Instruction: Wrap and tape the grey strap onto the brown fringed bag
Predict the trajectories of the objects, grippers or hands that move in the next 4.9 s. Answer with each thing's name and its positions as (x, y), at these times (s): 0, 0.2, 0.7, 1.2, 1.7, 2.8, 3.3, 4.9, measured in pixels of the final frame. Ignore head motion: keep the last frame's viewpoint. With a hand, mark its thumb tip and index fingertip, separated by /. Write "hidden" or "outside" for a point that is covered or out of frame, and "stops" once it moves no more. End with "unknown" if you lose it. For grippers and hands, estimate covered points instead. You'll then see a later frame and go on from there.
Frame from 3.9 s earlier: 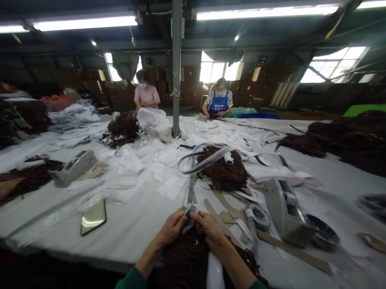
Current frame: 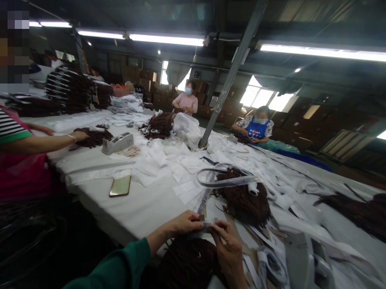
coiled grey strap: (205, 229) (205, 234) (202, 229) (198, 230) (211, 220) (210, 224) (208, 222) (198, 226)
left hand: (207, 225)/(202, 230) (207, 233)/(199, 236) (204, 228)/(199, 235) (203, 220)/(197, 226) (212, 209)/(206, 216) (215, 227)/(217, 231) (211, 220)/(210, 221) (199, 227)/(199, 226)
right hand: (211, 228)/(208, 226) (208, 228)/(205, 228) (206, 229)/(201, 222) (206, 231)/(201, 224) (214, 223)/(211, 218) (219, 221)/(214, 217) (218, 221)/(206, 215) outside

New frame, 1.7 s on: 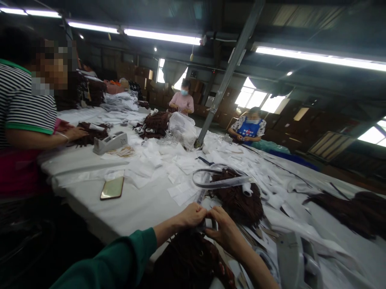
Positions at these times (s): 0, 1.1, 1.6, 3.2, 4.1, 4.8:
coiled grey strap: (206, 223) (205, 227) (203, 225) (193, 228) (194, 228) (195, 231)
left hand: (207, 212)/(200, 218) (210, 230)/(211, 234) (205, 223)/(204, 223) (194, 230)/(194, 228) (195, 231)/(196, 224) (193, 233)/(196, 217)
right hand: (209, 226)/(206, 221) (214, 224)/(209, 220) (213, 224)/(201, 218) outside outside (200, 227)/(198, 237)

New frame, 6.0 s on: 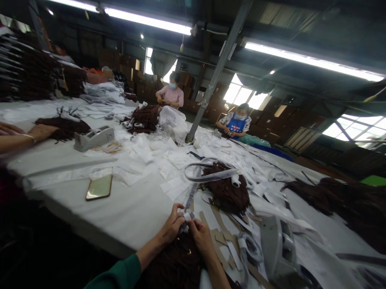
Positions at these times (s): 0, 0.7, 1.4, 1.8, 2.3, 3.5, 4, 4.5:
brown fringed bag: (181, 267) (181, 267) (193, 286) (192, 279) (190, 288) stops
coiled grey strap: (186, 218) (184, 218) (193, 226) (195, 228) (190, 225) (198, 245) stops
coiled grey strap: (250, 248) (250, 248) (250, 248) (233, 234) (214, 250) (210, 262) stops
long cardboard strip: hidden (209, 235) (209, 235) (209, 235) (209, 235) (209, 235) (185, 208) hidden
left hand: (185, 216)/(183, 209) (182, 214)/(183, 210) (199, 264)/(199, 247) (196, 257)/(203, 236) (187, 238)/(196, 227) (197, 272)/(205, 264) stops
right hand: (189, 219)/(188, 228) (226, 260)/(219, 245) (236, 257)/(231, 251) (232, 247)/(231, 236) (224, 270)/(217, 255) (228, 242)/(221, 234) (188, 217)/(185, 209) (244, 251)/(232, 232)

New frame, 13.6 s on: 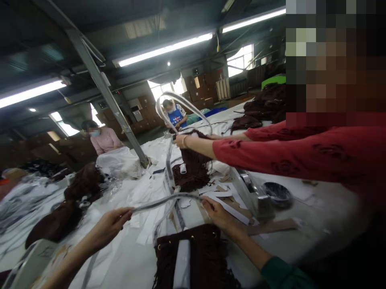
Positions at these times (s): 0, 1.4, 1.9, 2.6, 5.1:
long grey strap: (169, 198) (187, 228) (185, 224) (190, 221) outside
left hand: (133, 211)/(136, 211) (174, 264)/(177, 232) (171, 234)/(178, 230) (183, 219)/(186, 227) outside
right hand: (202, 200)/(198, 197) (199, 215)/(197, 223) (200, 217)/(210, 230) (198, 223)/(195, 226) unknown

